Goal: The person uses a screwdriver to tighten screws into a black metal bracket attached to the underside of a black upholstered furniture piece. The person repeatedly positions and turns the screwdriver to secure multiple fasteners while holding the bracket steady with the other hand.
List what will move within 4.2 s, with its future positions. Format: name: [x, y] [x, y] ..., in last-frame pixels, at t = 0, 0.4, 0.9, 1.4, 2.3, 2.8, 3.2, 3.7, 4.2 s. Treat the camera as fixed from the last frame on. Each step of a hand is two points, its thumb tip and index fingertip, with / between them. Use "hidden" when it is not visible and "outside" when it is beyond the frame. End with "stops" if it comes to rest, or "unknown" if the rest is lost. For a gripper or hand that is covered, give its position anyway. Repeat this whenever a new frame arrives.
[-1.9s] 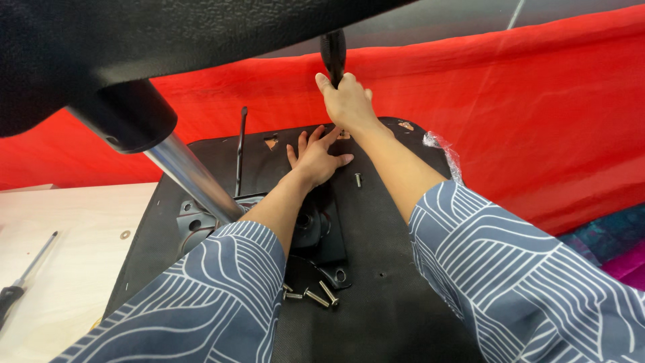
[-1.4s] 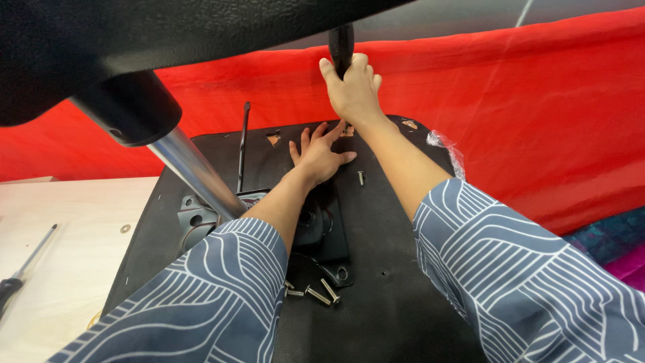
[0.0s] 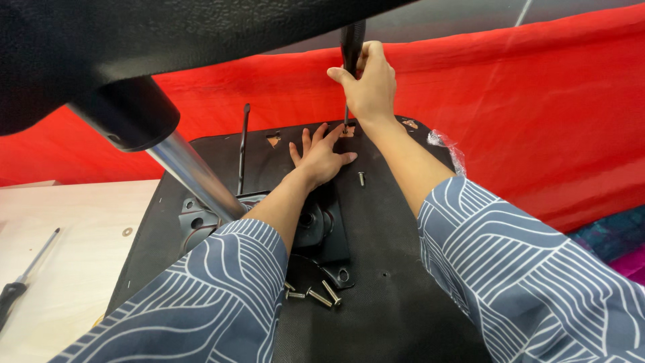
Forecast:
black-handled screwdriver with ribbed grip: [350, 65] [345, 63] [339, 63] [332, 65] [337, 62] [339, 62] stops
right hand: [332, 69]/[353, 60] [334, 72]/[351, 49] [332, 70]/[340, 48] [325, 72]/[332, 50] [323, 71]/[336, 62] [325, 70]/[336, 61] [321, 64]/[336, 65] [329, 72]/[343, 49] [322, 68]/[337, 63]

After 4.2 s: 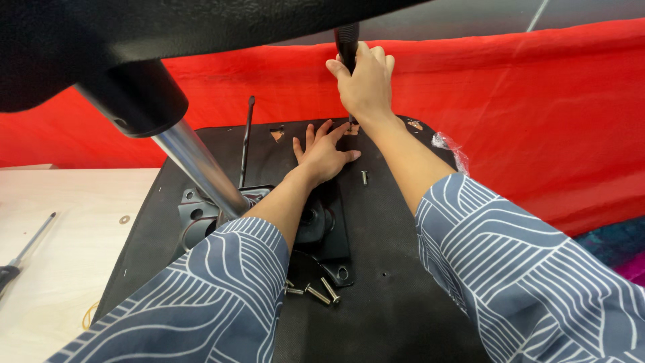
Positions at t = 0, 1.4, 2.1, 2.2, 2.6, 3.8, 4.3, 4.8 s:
black-handled screwdriver with ribbed grip: [349, 61] [350, 62] [330, 78] [335, 78] [360, 62] [354, 64] stops
left hand: [359, 157]/[347, 126] [361, 155]/[348, 129] [363, 155]/[347, 131] [364, 156]/[347, 128] [362, 152]/[336, 114] [353, 127]/[343, 127] stops
right hand: [329, 62]/[344, 57] [338, 68]/[348, 62] [320, 81]/[331, 66] [326, 82]/[335, 68] [350, 67]/[358, 59] [343, 68]/[354, 61] [344, 68]/[355, 57] [344, 64]/[355, 55]

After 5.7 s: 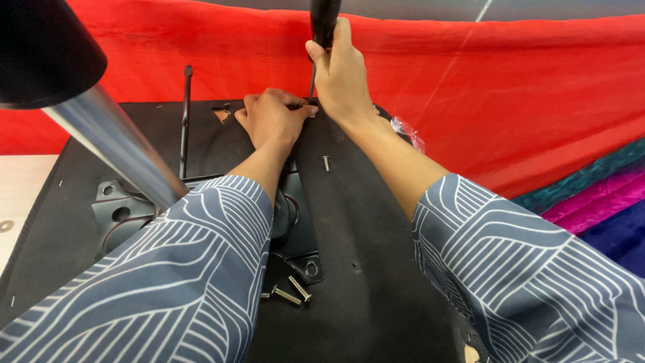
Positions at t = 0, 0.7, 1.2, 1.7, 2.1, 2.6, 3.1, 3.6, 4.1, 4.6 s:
black-handled screwdriver with ribbed grip: [321, 42] [318, 34] [303, 32] [301, 31] [306, 37] [311, 34] [318, 35] [315, 31] [302, 40] [318, 33]
right hand: [310, 41]/[322, 35] [308, 31]/[319, 23] [284, 27]/[298, 26] [294, 36]/[301, 25] [283, 33]/[304, 30] [303, 34]/[311, 18] [297, 30]/[314, 31] [304, 32]/[321, 11] [283, 40]/[302, 20] [312, 36]/[327, 17]

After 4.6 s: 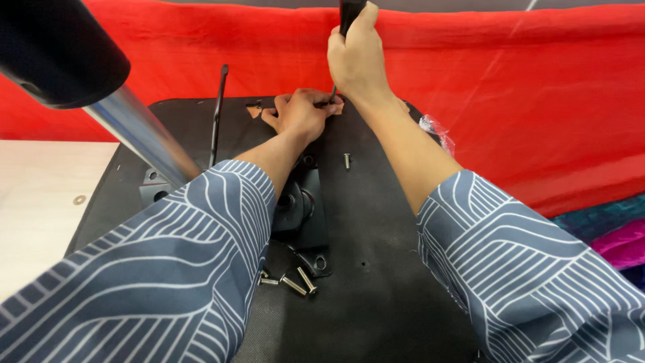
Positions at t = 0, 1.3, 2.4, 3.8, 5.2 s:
black-handled screwdriver with ribbed grip: [346, 28] [345, 32] [335, 37] [351, 38] [463, 126]
left hand: [338, 105]/[339, 106] [340, 104]/[330, 97] [338, 100]/[329, 97] [339, 96]/[332, 92] [368, 141]/[368, 141]
right hand: [340, 31]/[356, 11] [325, 26]/[338, 31] [315, 34]/[338, 29] [343, 41]/[361, 20] [467, 115]/[461, 124]

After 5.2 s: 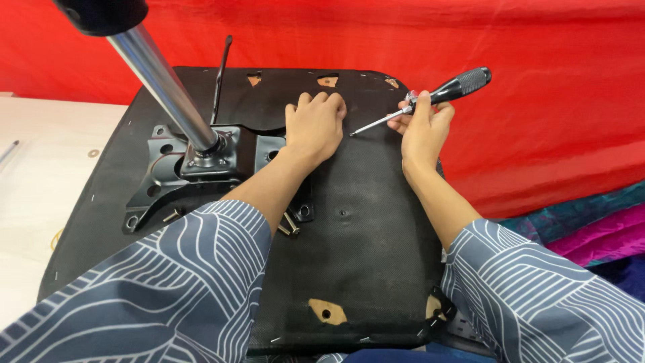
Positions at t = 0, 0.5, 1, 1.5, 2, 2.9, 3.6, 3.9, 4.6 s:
black-handled screwdriver with ribbed grip: [425, 101] [424, 101] [463, 36] [416, 13] [422, 13] [407, 15] [374, 8] [383, 8] [386, 1]
small silver screw: hidden [333, 110] [317, 119] [302, 129] stops
left hand: [339, 113]/[339, 113] [338, 115]/[338, 115] [350, 117]/[340, 110] [369, 101]/[359, 78] [372, 99]/[361, 79] [371, 94]/[362, 77] [372, 63]/[370, 64] [377, 68]/[371, 68] [374, 64]/[374, 62]
right hand: [428, 90]/[424, 99] [429, 89]/[425, 98] [457, 31]/[468, 24] [412, 9]/[422, 2] [413, 12]/[425, 5] [395, 14]/[408, 1] [356, 20]/[377, 6] [382, 20]/outside [378, 9]/outside

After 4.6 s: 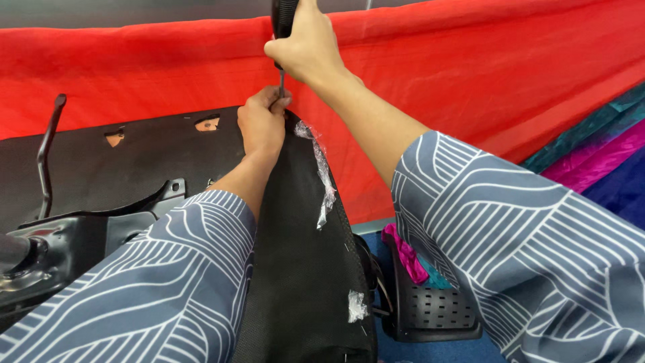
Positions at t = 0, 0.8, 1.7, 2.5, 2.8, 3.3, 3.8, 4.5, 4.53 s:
black-handled screwdriver with ribbed grip: [282, 36] [284, 39] [289, 39] [279, 45] [282, 43] [279, 43] [271, 45] [281, 48] [281, 46]
left hand: [286, 100]/[285, 97] [284, 98]/[285, 93] [287, 95]/[285, 79] [288, 95]/[280, 94] [287, 94]/[281, 81] [288, 91]/[280, 89] [283, 96]/[283, 92] stops
right hand: [276, 45]/[294, 16] [271, 47]/[295, 23] [277, 37]/[287, 35] [269, 45]/[277, 34] [273, 44]/[291, 33] [266, 45]/[285, 44] [257, 47]/[280, 38] [253, 41]/[273, 31] [254, 43]/[274, 32]

